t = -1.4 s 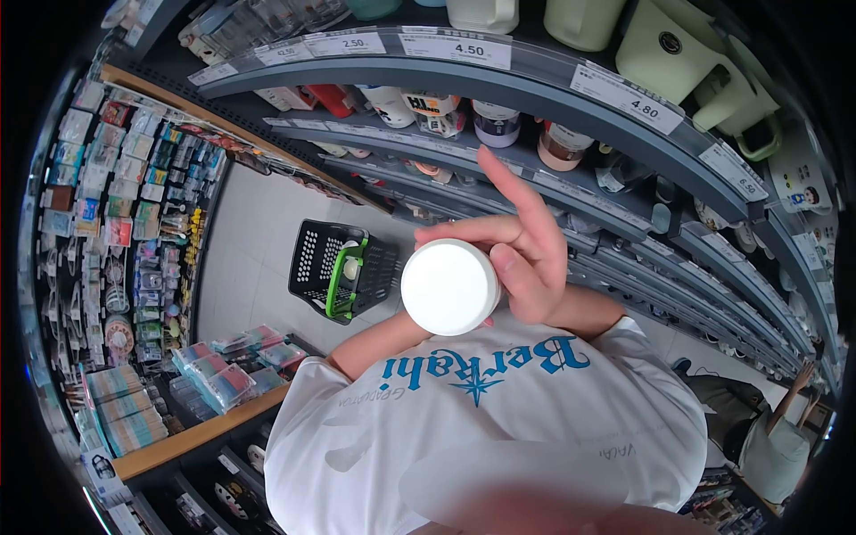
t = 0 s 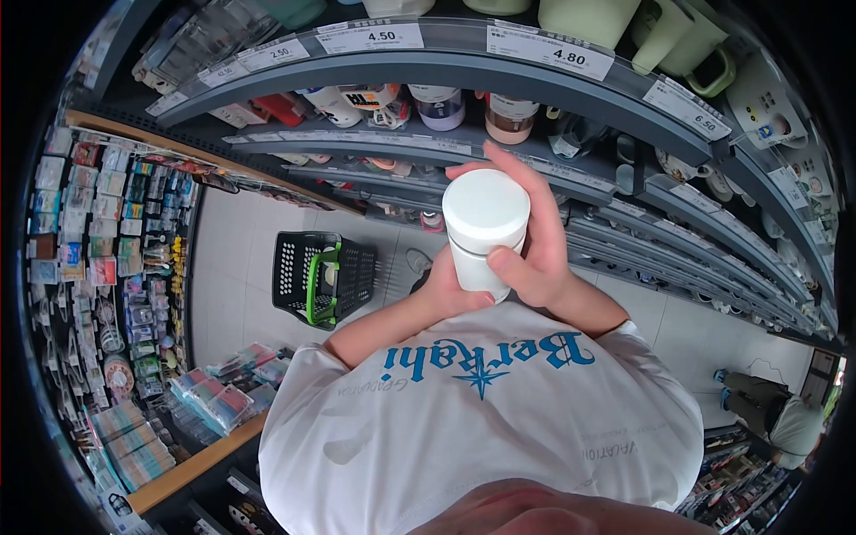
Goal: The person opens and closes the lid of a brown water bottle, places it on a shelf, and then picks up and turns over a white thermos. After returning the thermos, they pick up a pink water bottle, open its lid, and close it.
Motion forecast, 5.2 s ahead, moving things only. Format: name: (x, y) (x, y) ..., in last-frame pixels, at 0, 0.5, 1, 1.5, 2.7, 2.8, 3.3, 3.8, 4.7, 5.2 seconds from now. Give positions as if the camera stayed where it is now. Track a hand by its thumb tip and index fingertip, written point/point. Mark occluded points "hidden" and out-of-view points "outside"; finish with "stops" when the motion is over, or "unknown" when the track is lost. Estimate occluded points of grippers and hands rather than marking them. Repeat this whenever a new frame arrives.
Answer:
white thermos: (486, 234) (503, 236) (514, 248) (528, 258) (524, 255) (524, 255) (518, 249) (450, 230) (279, 217) (267, 214)
left hand: (492, 298)/(497, 217) (497, 293)/(517, 240) (493, 300)/(531, 267) (507, 304)/(542, 279) (502, 303)/(537, 276) (503, 302)/(538, 275) (502, 299)/(534, 269) (451, 285)/(459, 234) (295, 236)/(264, 196) (278, 229)/(250, 192)
right hand: (492, 255)/(495, 142) (492, 244)/(508, 167) (520, 251)/(513, 166) (535, 262)/(533, 183) (526, 257)/(527, 177) (528, 255)/(527, 177) (519, 249)/(513, 173) (422, 239)/(426, 167) (252, 249)/(246, 193) (244, 241)/(240, 188)

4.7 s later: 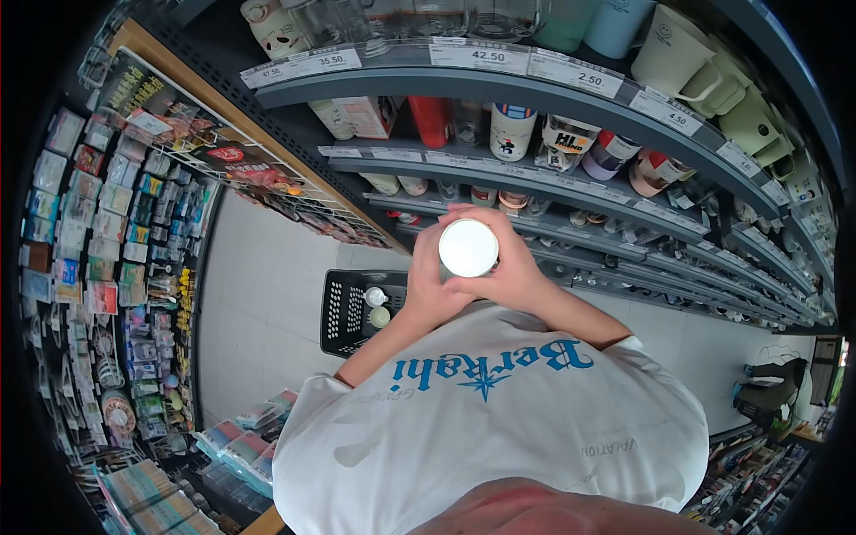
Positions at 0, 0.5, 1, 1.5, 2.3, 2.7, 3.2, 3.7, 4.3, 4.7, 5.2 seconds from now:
white thermos: (468, 251) (436, 247) (379, 175) (375, 126) (391, 118) stops
left hand: (487, 275)/(458, 225) (453, 266)/(419, 217) (403, 193)/(357, 153) (396, 145)/(355, 108) (405, 135)/(374, 102) (407, 133)/(382, 99) (404, 120)/(378, 92) (401, 108)/(384, 84) (399, 114)/(382, 88) (399, 112)/(384, 90) (400, 113)/(383, 96)
right hand: (449, 289)/(460, 217) (419, 279)/(430, 209) (434, 269)/(444, 212) (431, 289)/(430, 233) (440, 291)/(441, 235) (442, 288)/(447, 229) (438, 287)/(442, 230) (439, 285)/(444, 228) (431, 288)/(439, 231) (427, 288)/(432, 233) (438, 294)/(441, 246)

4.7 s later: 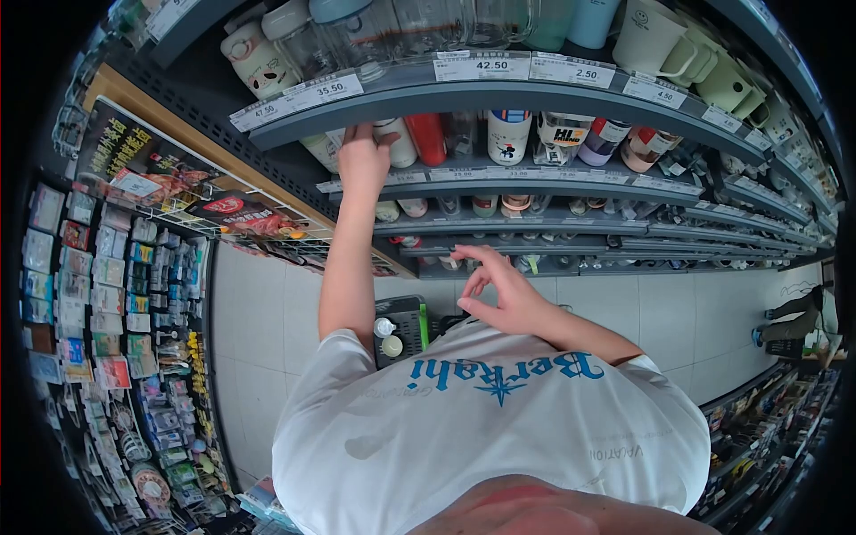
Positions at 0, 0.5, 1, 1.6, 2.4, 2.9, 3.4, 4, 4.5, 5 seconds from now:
black shopping cart with green handle: (396, 329) (396, 329) (396, 329) (396, 329) (391, 351) (374, 360) (359, 369) (350, 367) (346, 357) (333, 344)
left hand: (395, 135)/(376, 115) (396, 136)/(376, 122) (392, 156)/(366, 138) (446, 342)/(408, 336) (444, 359)/(439, 364) (447, 358)/(447, 362) (432, 360)/(434, 360) (415, 362)/(417, 361) (410, 361)/(410, 363) (398, 362)/(397, 364)
right hand: (464, 304)/(460, 249) (475, 307)/(469, 260) (537, 294)/(533, 248) (562, 317)/(542, 291) (495, 368)/(481, 360) (451, 347)/(443, 345) (433, 349)/(435, 342) (419, 351)/(421, 344) (415, 351)/(415, 345) (398, 351)/(398, 346)

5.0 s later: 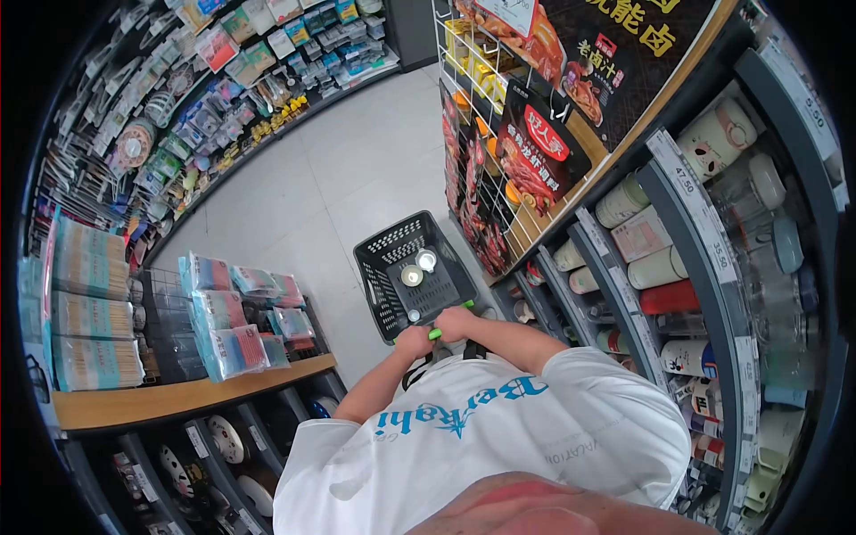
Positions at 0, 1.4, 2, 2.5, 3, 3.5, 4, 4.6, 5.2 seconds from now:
black shopping cart with green handle: (415, 274) (399, 250) (391, 251) (395, 254) (398, 258) (409, 265) stops
left hand: (433, 341)/(429, 339) (422, 310)/(417, 306) (424, 303)/(417, 302) (418, 306)/(415, 296) (427, 305)/(436, 284) (528, 293)/(530, 290) (713, 182)/(740, 139) (720, 160)/(744, 110) (724, 169)/(743, 109)
right hand: (445, 337)/(447, 333) (426, 302)/(428, 298) (430, 298)/(428, 289) (438, 305)/(433, 279) (486, 383)/(495, 383) (492, 393)/(497, 397) (503, 398)/(505, 403) stops

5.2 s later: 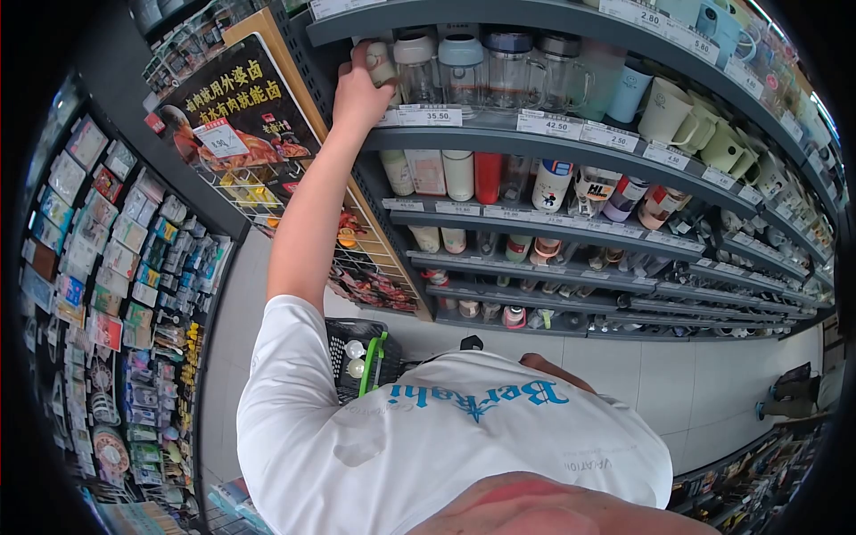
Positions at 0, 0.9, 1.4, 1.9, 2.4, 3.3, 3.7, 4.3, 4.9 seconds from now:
cream and pink flip-lid bottle with puppy print: (379, 72) (342, 102) (441, 237) (470, 282) (502, 274) (573, 277) (579, 277) (556, 276) (507, 261)
left hand: (397, 80)/(367, 42) (375, 111)/(334, 113) (454, 270)/(441, 225) (476, 301)/(468, 234) (493, 239)/(502, 222) (558, 234)/(579, 221) (581, 262)/(587, 217) (561, 259)/(563, 217) (511, 235)/(514, 198)
right hand: (513, 363)/(522, 371) (511, 366)/(520, 373) (505, 361)/(513, 362) (499, 287)/(478, 276) (506, 291)/(500, 261) (583, 296)/(573, 254) (588, 294)/(570, 262) (569, 295)/(544, 260) (512, 284)/(505, 241)

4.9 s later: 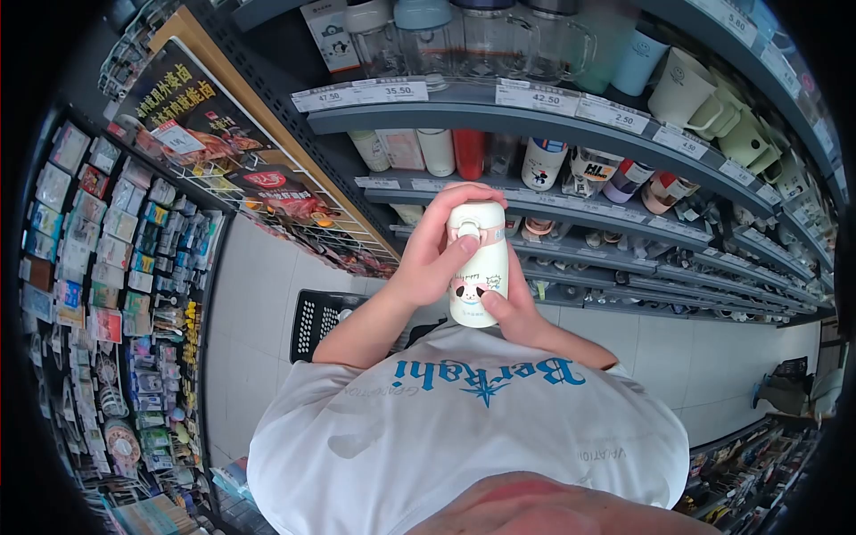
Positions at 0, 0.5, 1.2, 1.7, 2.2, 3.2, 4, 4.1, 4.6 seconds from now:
cream and pink flip-lid bottle with puppy print: (477, 263) (400, 254) (364, 256) (350, 263) (340, 269) (382, 256) (373, 238) (371, 237) (382, 250)
left hand: (477, 239)/(485, 192) (390, 234)/(397, 181) (342, 250)/(363, 194) (337, 268)/(343, 203) (314, 296)/(327, 209) (377, 319)/(330, 194) (349, 281)/(351, 166) (347, 275)/(352, 166) (368, 285)/(357, 178)
right hand: (481, 293)/(478, 236) (405, 288)/(418, 229) (360, 291)/(392, 223) (351, 301)/(377, 231) (347, 318)/(358, 240) (395, 280)/(378, 220) (371, 284)/(381, 214) (370, 285)/(382, 218) (372, 298)/(389, 231)

